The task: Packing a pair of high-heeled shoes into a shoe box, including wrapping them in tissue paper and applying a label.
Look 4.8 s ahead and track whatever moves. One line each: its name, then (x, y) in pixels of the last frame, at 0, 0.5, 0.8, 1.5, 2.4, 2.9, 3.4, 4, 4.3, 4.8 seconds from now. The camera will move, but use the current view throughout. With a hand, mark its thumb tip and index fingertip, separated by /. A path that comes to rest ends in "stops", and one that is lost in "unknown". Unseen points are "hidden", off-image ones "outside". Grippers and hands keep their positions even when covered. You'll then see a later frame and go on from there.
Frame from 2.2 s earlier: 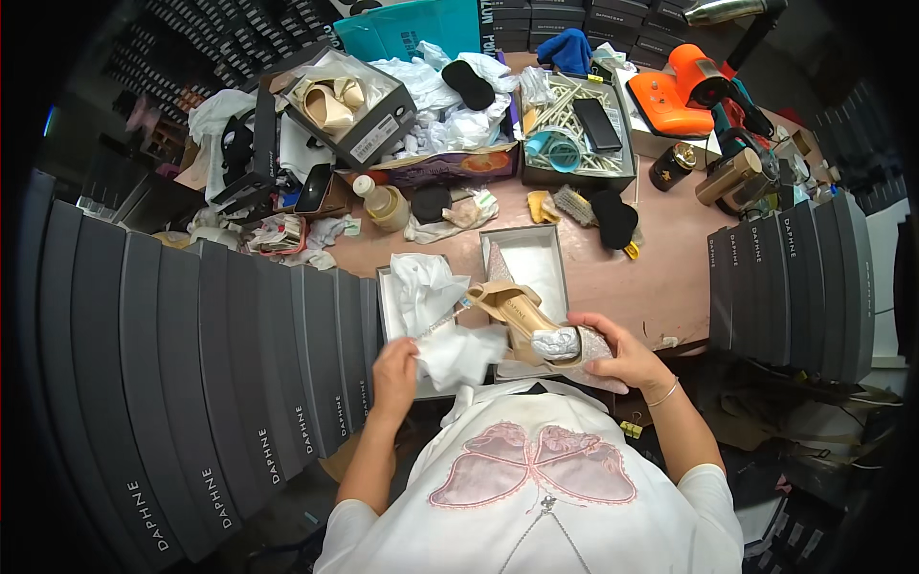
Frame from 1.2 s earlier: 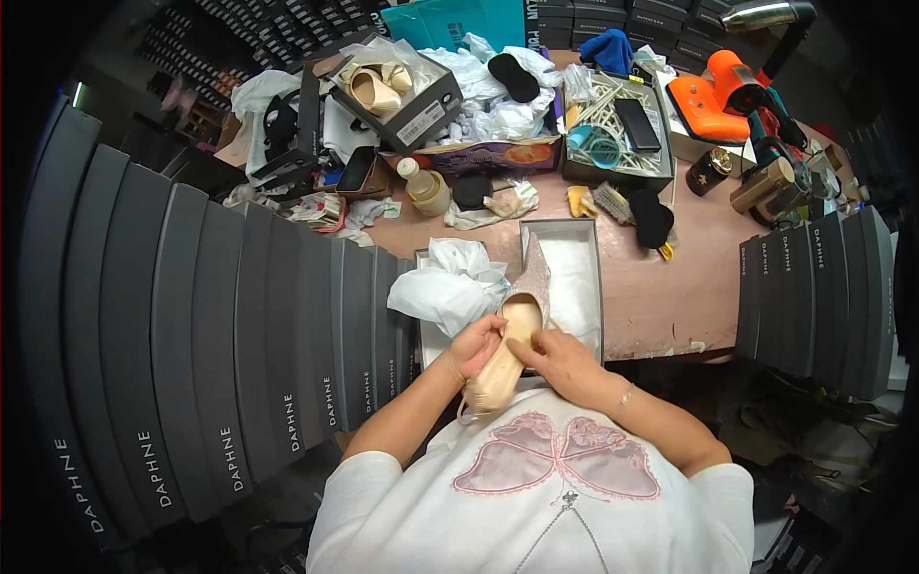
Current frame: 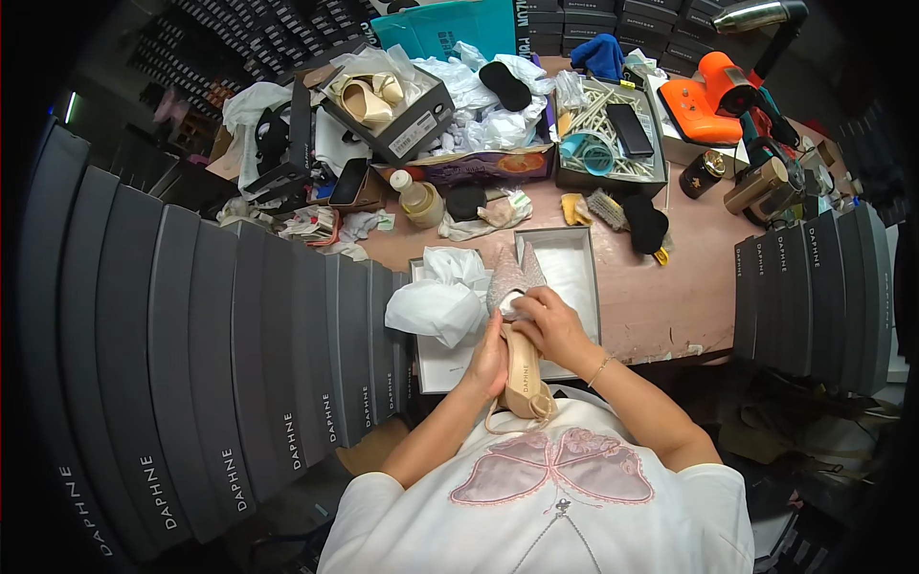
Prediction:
glittery high-heeled shoe: (518, 344) (446, 286) (446, 286) (446, 286) (446, 286) (446, 286) (445, 288) (491, 310) (506, 316) (515, 364)
glittery high-heeled shoe: (533, 273) (537, 304) (541, 283) (516, 288) (585, 333) (557, 306) (569, 309) (569, 300) (577, 313) (528, 303)
left hand: (495, 307)/(527, 308) (498, 305)/(478, 282) (541, 300)/(537, 288) (518, 291)/(528, 287) (553, 340)/(554, 322) (466, 315)/(465, 300) (464, 290)/(432, 278) (481, 338)/(505, 332) (495, 348)/(520, 346) (488, 327)/(523, 343)
right hand: (517, 318)/(522, 295) (549, 364)/(556, 350) (541, 353)/(548, 335) (578, 285)/(581, 255) (560, 360)/(575, 351) (565, 356)/(569, 345) (556, 334)/(572, 295) (588, 338)/(577, 303) (583, 352)/(569, 322) (536, 309)/(529, 288)

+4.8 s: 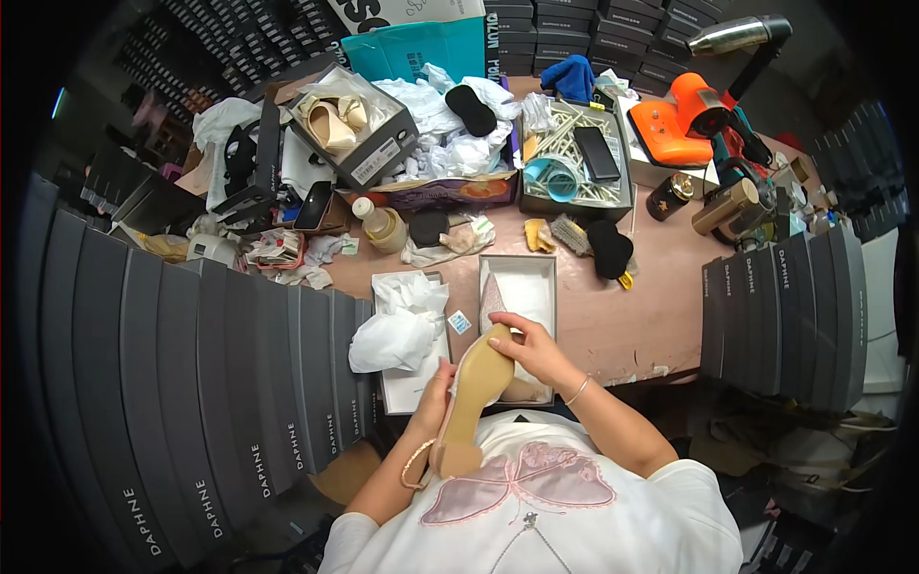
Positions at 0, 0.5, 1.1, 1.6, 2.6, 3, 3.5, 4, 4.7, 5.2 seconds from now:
glittery high-heeled shoe: (472, 395) (456, 389) (401, 374) (438, 369) (411, 373) (410, 377) (415, 382) (405, 382) (442, 371) (446, 374)
stained beige wiping cloth: (461, 237) (461, 237) (453, 279) (478, 327) (361, 200) (369, 213) (471, 206) (396, 197) (445, 299) (449, 290)
clear bottle with white cap: (376, 222) (376, 222) (376, 222) (376, 222) (365, 219) (370, 224) (410, 206) (372, 215) (368, 222) (368, 222)
left hand: (446, 357)/(482, 372) (433, 354)/(469, 342) (384, 343)/(424, 327) (413, 333)/(456, 322) (395, 347)/(428, 332) (393, 353)/(425, 336) (398, 351)/(431, 333) (382, 358)/(418, 337) (430, 327)/(457, 315) (427, 334)/(454, 316)
right hand: (493, 340)/(488, 318) (485, 241)/(481, 232) (455, 278)/(451, 282) (478, 317)/(478, 306) (384, 214)/(359, 196) (384, 227)/(360, 206) (463, 196)/(466, 187) (406, 207)/(391, 183) (455, 321)/(454, 311) (450, 362)/(452, 351)

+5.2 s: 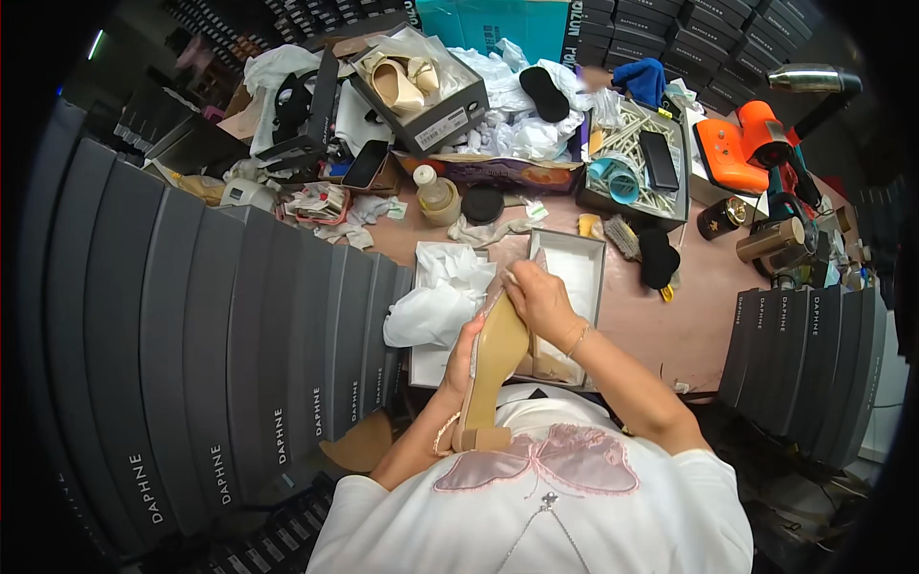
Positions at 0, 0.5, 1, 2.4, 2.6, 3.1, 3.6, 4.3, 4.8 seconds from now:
glittery high-heeled shoe: (492, 362) (490, 354) (493, 365) (490, 367) (493, 361) (499, 348) (478, 347) (458, 297) (458, 297)
glittery high-heeled shoe: (544, 356) (544, 356) (544, 356) (544, 356) (544, 356) (544, 356) (544, 356) (546, 304) (510, 362)
stained beige wiping cloth: (507, 277) (501, 270) (510, 319) (498, 345) (503, 377) (533, 320) (556, 271) (552, 338) (533, 331)
left hand: (476, 318)/(504, 303) (472, 312)/(504, 306) (478, 313)/(514, 312) (480, 314)/(515, 311) (475, 313)/(516, 307) (472, 314)/(507, 309) (451, 301)/(495, 292) (485, 280)/(497, 276) (495, 308)/(529, 304)
right hand: (495, 349)/(500, 338) (496, 296)/(497, 288) (513, 329)/(515, 319) (502, 363)/(503, 357) (516, 354)/(517, 349) (490, 350)/(487, 343) (546, 277)/(553, 280) (541, 342)/(541, 346) (554, 350)/(555, 336)

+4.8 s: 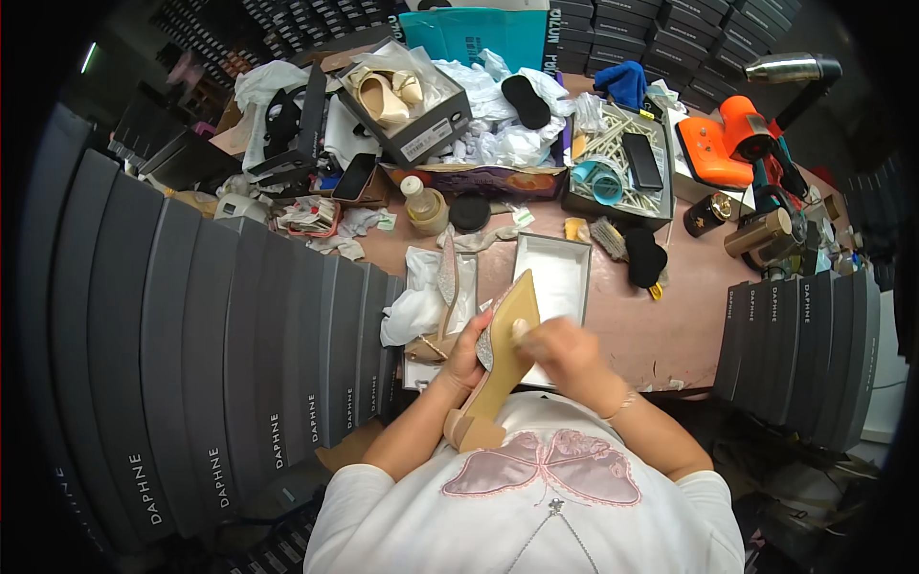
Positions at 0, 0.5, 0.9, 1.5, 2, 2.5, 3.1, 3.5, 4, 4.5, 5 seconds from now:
glittery high-heeled shoe: (500, 362) (502, 380) (501, 371) (518, 363) (546, 335) (511, 309) (506, 363) (505, 363) (609, 357) (592, 310) (583, 328)
white tissue shoe bag: (409, 317) (409, 317) (409, 317) (409, 317) (409, 317) (409, 317) (409, 317) (409, 317) (421, 318) (543, 352) (512, 362)
stained beige wiping cloth: (521, 330) hidden hidden hidden (600, 264) stops
left hand: (483, 309)/(517, 305) (489, 325)/(518, 322) (481, 314)/(514, 314) (497, 314)/(537, 320) (506, 283)/(547, 272) (525, 322)/(521, 306) (497, 354)/(515, 358) (523, 383)/(517, 365) (408, 318)/(399, 320) (520, 320)/(517, 311) (467, 349)/(464, 327)
right hand: (542, 347)/(542, 333) (512, 340)/(518, 334) (494, 341)/(503, 333) (541, 354)/(544, 352) (578, 351)/(566, 334) (542, 358)/(551, 345) (552, 362)/(542, 350) (523, 419)/(529, 377) (616, 396)/(617, 360) (594, 353)/(585, 324) (580, 367)/(571, 346)

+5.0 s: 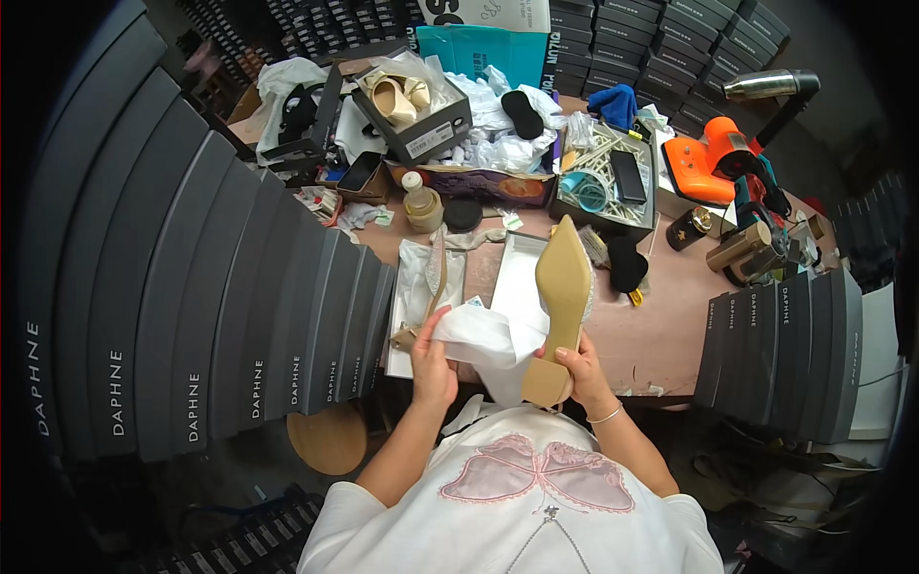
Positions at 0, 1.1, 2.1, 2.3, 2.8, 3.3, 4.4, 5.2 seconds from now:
glittery high-heeled shoe: (560, 309) (534, 365) (538, 369) (518, 333) (543, 325) hidden hidden hidden
white tissue shoe bag: (491, 340) (501, 295) (534, 316) (528, 314) (558, 321) (670, 358) (666, 332) (666, 332)
white tissue paper sheet: (518, 283) (518, 283) (518, 283) (518, 283) (518, 283) (518, 283) (567, 387) (522, 346)
left hand: (449, 330)/(447, 309) (503, 314)/(507, 296) (514, 359)/(526, 343) (483, 306)/(487, 299) (495, 311)/(495, 303) (524, 344)/(529, 324) (517, 326)/(520, 321) (433, 327)/(427, 318)
right hand: (557, 350)/(549, 333) (543, 366)/(522, 357) (537, 324)/(524, 326) (551, 360)/(556, 357) (600, 373)/(602, 365) (682, 322)/(682, 330) (596, 394)/(598, 390) (559, 305)/(555, 315)

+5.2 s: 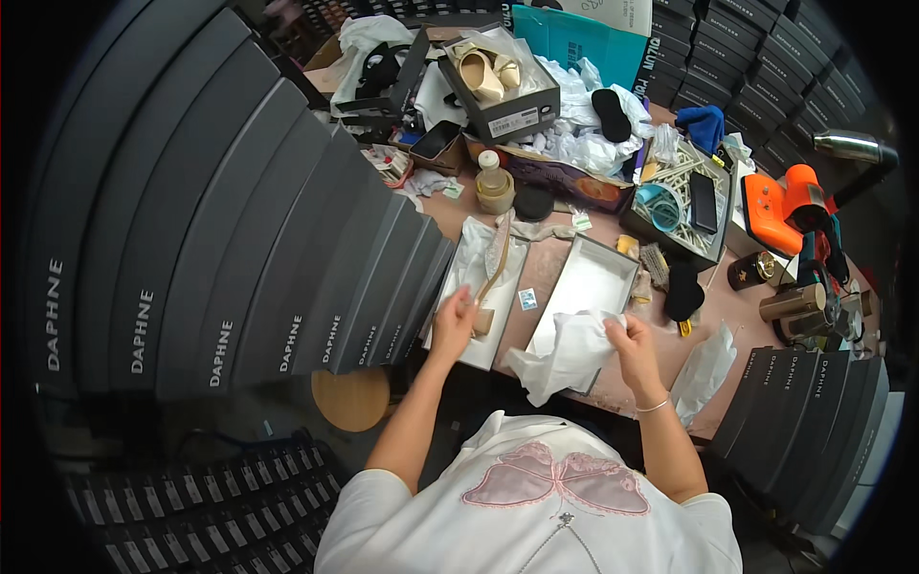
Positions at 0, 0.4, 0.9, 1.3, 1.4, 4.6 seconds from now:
white tissue shoe bag: (472, 255) (479, 252) (465, 300) (482, 313) (508, 335) (418, 490)
white tissue paper sheet: (564, 354) (573, 200) (569, 145) (566, 140) (566, 140) hidden
left hand: (479, 313)/(475, 302) (468, 271)/(465, 265) (440, 276)/(439, 276) (490, 255)/(489, 256) (514, 272)/(515, 273) unknown
right hand: (610, 320)/(603, 330) (615, 212)/(620, 213) (549, 171)/(563, 171) (499, 311)/(502, 294) (538, 308)/(534, 308) (591, 546)/(517, 481)

